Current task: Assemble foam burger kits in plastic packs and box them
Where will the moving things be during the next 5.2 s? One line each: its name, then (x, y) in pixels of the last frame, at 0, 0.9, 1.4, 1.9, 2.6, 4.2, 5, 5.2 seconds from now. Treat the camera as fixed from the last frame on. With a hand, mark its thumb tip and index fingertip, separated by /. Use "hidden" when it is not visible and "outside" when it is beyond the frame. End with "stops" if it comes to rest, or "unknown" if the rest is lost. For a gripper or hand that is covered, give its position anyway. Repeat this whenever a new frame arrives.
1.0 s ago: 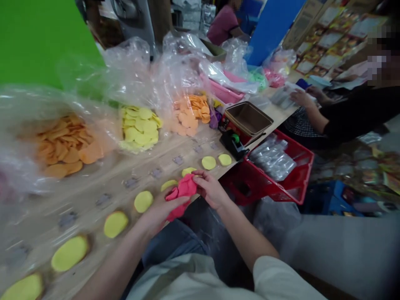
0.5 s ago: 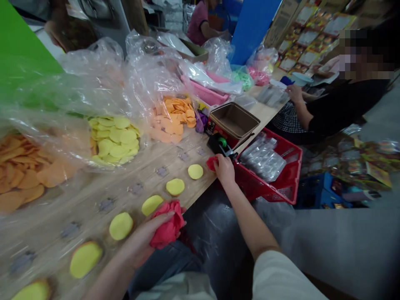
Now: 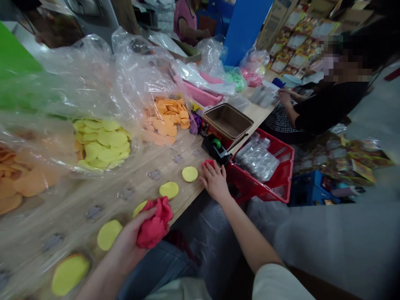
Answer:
bunch of red foam slices: (155, 223) (155, 228) (159, 227) (157, 229) (150, 231) (162, 235) (115, 262) (110, 267)
red foam slice: hidden (171, 198) (187, 174) (188, 173) (189, 177) stops
left hand: (158, 209)/(160, 201) (161, 202)/(169, 202) (165, 205)/(169, 202) (163, 208)/(168, 204) (154, 222)/(163, 210) (168, 223)/(164, 193) (118, 237)/(127, 224) (118, 245)/(123, 235)
right hand: (201, 178)/(203, 165) (180, 191)/(177, 192) (192, 167)/(190, 161) (194, 182)/(188, 174) (156, 214)/(153, 207) (174, 207)/(168, 198) (129, 230)/(132, 226) (129, 229)/(137, 209)

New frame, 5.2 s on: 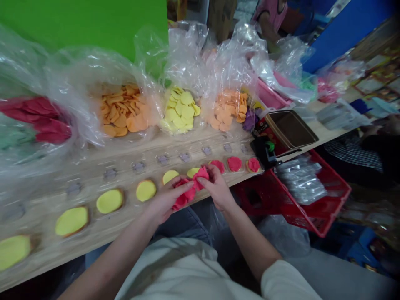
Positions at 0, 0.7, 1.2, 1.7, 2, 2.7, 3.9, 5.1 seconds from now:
bunch of red foam slices: (184, 195) (184, 202) (193, 195) (187, 195) (173, 197) (151, 208) (161, 204) (107, 207)
red foam slice: hidden hidden hidden hidden (183, 185) (166, 179) (166, 178) (160, 184)
left hand: (193, 184)/(191, 180) (190, 198)/(191, 180) (191, 194)/(192, 173) (192, 195)/(193, 182) (176, 184)/(180, 178) (155, 207)/(157, 186) (157, 206)/(161, 183) (117, 199)/(124, 195)
right hand: (200, 177)/(203, 168) (200, 172)/(197, 167) (201, 189)/(203, 174) (197, 192)/(196, 178) (188, 185)/(186, 181) (170, 173)/(167, 170) (170, 179)/(169, 168) (139, 179)/(138, 180)

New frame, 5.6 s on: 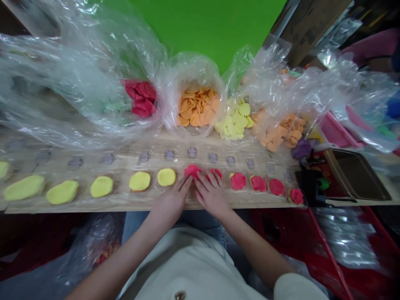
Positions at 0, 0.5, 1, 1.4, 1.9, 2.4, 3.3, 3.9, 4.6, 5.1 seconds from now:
red foam slice: hidden (169, 194) (181, 163) (163, 178) (167, 179) stops
bunch of red foam slices: hidden hidden hidden hidden hidden (131, 91) (131, 105) (117, 172) (105, 196) (104, 202)
left hand: (183, 194)/(194, 178) (171, 177)/(179, 169) (136, 186)/(138, 178) (151, 196)/(157, 179) (154, 198)/(166, 178) (141, 94)/(135, 103) (131, 95)/(133, 99) (100, 161)/(135, 167) (112, 189)/(125, 183) (109, 190)/(124, 187)
right hand: (196, 191)/(193, 179) (196, 183)/(196, 171) (181, 169)/(179, 167) (167, 192)/(164, 183) (168, 190)/(168, 174) (188, 177)/(178, 171) (193, 177)/(184, 171) (131, 151)/(132, 155) (121, 180)/(117, 174) (120, 182)/(121, 180)

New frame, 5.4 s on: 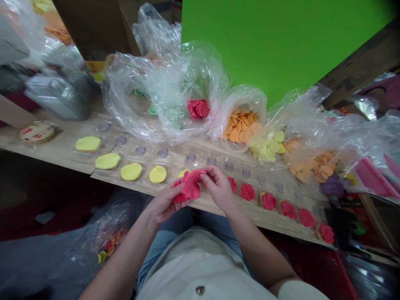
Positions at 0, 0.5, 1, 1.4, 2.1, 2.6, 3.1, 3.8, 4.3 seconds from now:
bunch of red foam slices: (183, 193) (141, 190) (171, 202) (180, 202) (143, 193) (128, 193) (126, 190) (123, 185) (102, 198)
red foam slice: (193, 182) (200, 174) (184, 177) stops
red foam slice: hidden hidden hidden hidden (159, 180) (153, 173) stops
left hand: (187, 185)/(192, 180) (144, 187)/(141, 184) (175, 205)/(182, 183) (180, 204)/(188, 185) (152, 183)/(156, 177) (139, 191)/(140, 174) (142, 192)/(150, 169) (121, 185)/(128, 173) (112, 189)/(121, 176)
right hand: (201, 175)/(201, 175) (205, 168)/(205, 164) (189, 175)/(186, 170) (200, 183)/(191, 173) (167, 173)/(167, 174) (158, 171)/(156, 165) (158, 194)/(158, 176) (130, 186)/(130, 179) (126, 171)/(130, 173)

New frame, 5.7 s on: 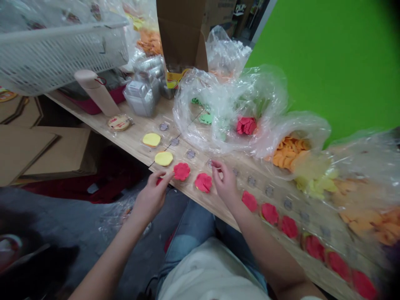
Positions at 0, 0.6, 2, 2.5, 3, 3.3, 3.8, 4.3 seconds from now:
red foam slice: hidden (164, 170) (165, 155) stops
red foam slice: hidden hidden hidden hidden (250, 125) (240, 133) (147, 151) (152, 136)
left hand: (165, 188)/(173, 174) (160, 167)/(161, 162) (183, 167)/(188, 154) (238, 142)/(242, 141) (248, 124)/(242, 117) (240, 133)/(238, 132) (144, 144)/(146, 143) (156, 144)/(157, 137)
right hand: (211, 171)/(207, 164) (165, 163)/(168, 161) (239, 126)/(243, 118) (241, 128)/(238, 125) (263, 116)/(252, 118) (253, 129)/(245, 134) (235, 132)/(232, 132) (249, 122)/(247, 126)

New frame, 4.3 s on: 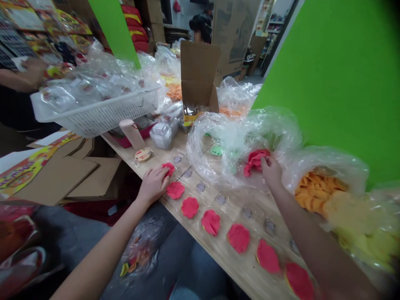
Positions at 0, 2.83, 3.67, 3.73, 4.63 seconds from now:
bunch of green foam lettuce: hidden (229, 144) (236, 161) (245, 172) outside
left hand: (170, 178)/(172, 170) (223, 147)/(219, 138) (232, 147)/(241, 147) (240, 156)/(248, 154) outside
right hand: (262, 158)/(260, 161) (231, 144)/(236, 135) (240, 161)/(240, 156) (250, 169)/(251, 164) outside

